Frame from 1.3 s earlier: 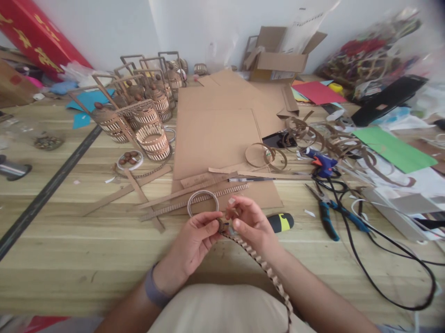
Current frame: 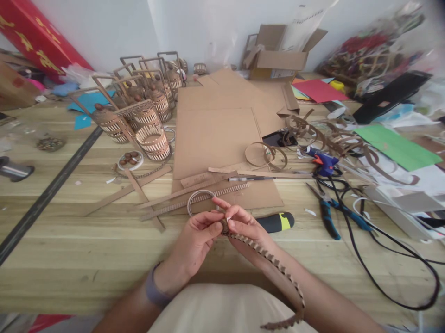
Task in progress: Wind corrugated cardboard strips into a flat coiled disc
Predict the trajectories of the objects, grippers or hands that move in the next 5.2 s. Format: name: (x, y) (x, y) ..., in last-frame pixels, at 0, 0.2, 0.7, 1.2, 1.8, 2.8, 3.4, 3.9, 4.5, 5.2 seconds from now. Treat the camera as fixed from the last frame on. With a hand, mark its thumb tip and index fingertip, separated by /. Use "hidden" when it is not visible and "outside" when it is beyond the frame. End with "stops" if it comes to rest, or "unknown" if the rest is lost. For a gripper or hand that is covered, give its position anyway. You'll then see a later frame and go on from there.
corrugated cardboard strip coil: (225, 227) (225, 228) (225, 227) (221, 226) (213, 213) (216, 219) (220, 222) stops
small white tape backing piece: (229, 218) (229, 219) (227, 218) (222, 214) (216, 209) (218, 215) (221, 217) (222, 214) (222, 214) hidden
left hand: (225, 225)/(221, 216) (224, 226)/(222, 218) (225, 224)/(220, 218) (224, 222)/(210, 222) (216, 210)/(211, 199) (217, 216)/(206, 209) (223, 218)/(212, 215) stops
right hand: (226, 223)/(228, 219) (227, 224)/(228, 219) (228, 224)/(228, 208) (224, 228)/(218, 217) (222, 228)/(219, 218) (228, 233)/(222, 229) (227, 217)/(225, 222) (229, 216)/(225, 220) (231, 217)/(223, 219) (230, 217)/(221, 218)

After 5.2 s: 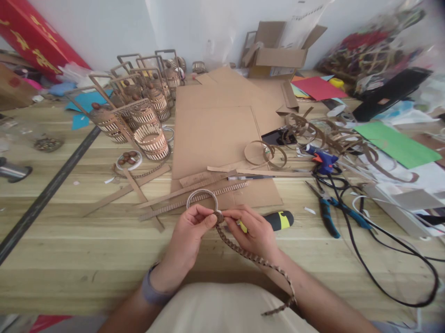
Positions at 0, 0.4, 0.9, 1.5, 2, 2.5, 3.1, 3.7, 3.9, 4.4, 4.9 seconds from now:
left hand: (222, 216)/(212, 217) (222, 217)/(212, 217) (220, 216)/(211, 216) (221, 218)/(212, 218) (221, 216)/(213, 216) (223, 218)/(214, 218) (224, 217)/(215, 219) (223, 218)/(214, 219) (224, 218)/(215, 218) (224, 219)/(215, 219) (227, 224)/(218, 223)
right hand: (229, 216)/(220, 217) (230, 216)/(220, 217) (231, 215)/(221, 216) (225, 216)/(223, 217) (228, 215)/(221, 216) (229, 215)/(223, 218) (229, 216)/(224, 219) (229, 216)/(224, 219) (229, 216)/(223, 220) (228, 219)/(224, 220) (242, 200)/(238, 207)

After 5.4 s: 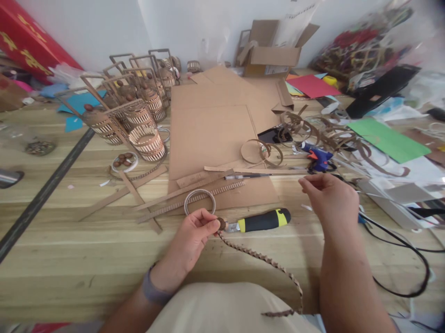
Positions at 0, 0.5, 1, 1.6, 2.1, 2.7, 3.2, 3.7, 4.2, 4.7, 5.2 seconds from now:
corrugated cardboard strip coil: (221, 224) (216, 218) (212, 217) (220, 226) (225, 235) (229, 256) (224, 228) (226, 223) (223, 218) stops
small white tape backing piece: (253, 192) (274, 181) (294, 187) stops
left hand: (225, 223)/(213, 224) (219, 217)/(209, 218) (215, 213)/(205, 214) (221, 222)/(210, 223) (227, 235)/(213, 234) (228, 253)/(227, 265) (219, 226)/(217, 226) (225, 227)/(228, 220) (217, 221)/(223, 219) stops
right hand: (301, 180)/(301, 182) (276, 185)/(274, 187) (223, 234)/(222, 235) (230, 234)/(231, 232) (229, 238)/(232, 236) (221, 259)/(235, 243) (223, 230)/(227, 228) (228, 224)/(231, 227) (227, 220)/(226, 222) (226, 219)/(223, 218) (226, 219)/(225, 224)

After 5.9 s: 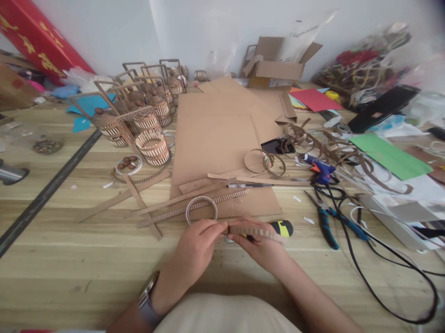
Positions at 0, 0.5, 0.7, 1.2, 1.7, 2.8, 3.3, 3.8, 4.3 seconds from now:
left hand: (213, 230)/(230, 226) (220, 230)/(224, 215) (221, 230)/(229, 227) (216, 233)/(227, 231) (220, 230)/(229, 226) (215, 231)/(225, 219) (213, 232)/(224, 232) (211, 237)/(224, 234) (218, 230)/(228, 227)
right hand: (228, 231)/(221, 234) (230, 229)/(232, 240) (230, 230)/(229, 240) (230, 232)/(221, 230) (229, 228)/(228, 237) (229, 230)/(225, 230) (230, 229)/(224, 232) (229, 233)/(223, 237) (230, 228)/(229, 241)

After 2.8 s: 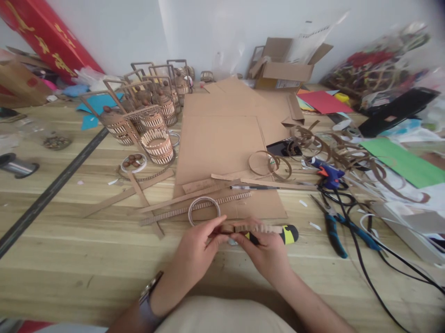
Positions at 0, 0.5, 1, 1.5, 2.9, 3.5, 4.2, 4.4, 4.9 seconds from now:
left hand: (218, 233)/(227, 220) (216, 234)/(226, 233) (213, 238)/(226, 236) (220, 231)/(230, 228) (217, 237)/(231, 236) (220, 230)/(230, 227) (220, 237)/(232, 232) (221, 232)/(229, 224) (215, 235)/(230, 234)
right hand: (232, 232)/(227, 232) (233, 231)/(226, 233) (231, 235)/(226, 239) (233, 230)/(231, 243) (234, 235)/(229, 241) (234, 232)/(234, 242) (233, 235)/(229, 240) (234, 233)/(231, 237) (235, 234)/(228, 236)

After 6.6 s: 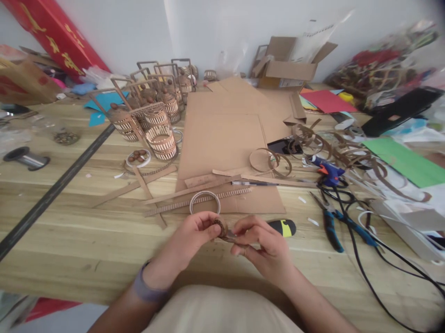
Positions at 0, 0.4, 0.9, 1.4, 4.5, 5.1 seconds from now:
corrugated cardboard strip coil: (220, 228) (214, 221) (228, 245) (232, 246) (222, 243) (224, 244)
left hand: (229, 231)/(225, 230) (224, 219)/(217, 225) (236, 248)/(232, 247) (238, 238)/(240, 247) (231, 259)/(233, 237) (230, 260)/(235, 240)
right hand: (230, 244)/(237, 247) (225, 259)/(225, 269) (235, 251)/(242, 257) (238, 250)/(242, 256) unknown

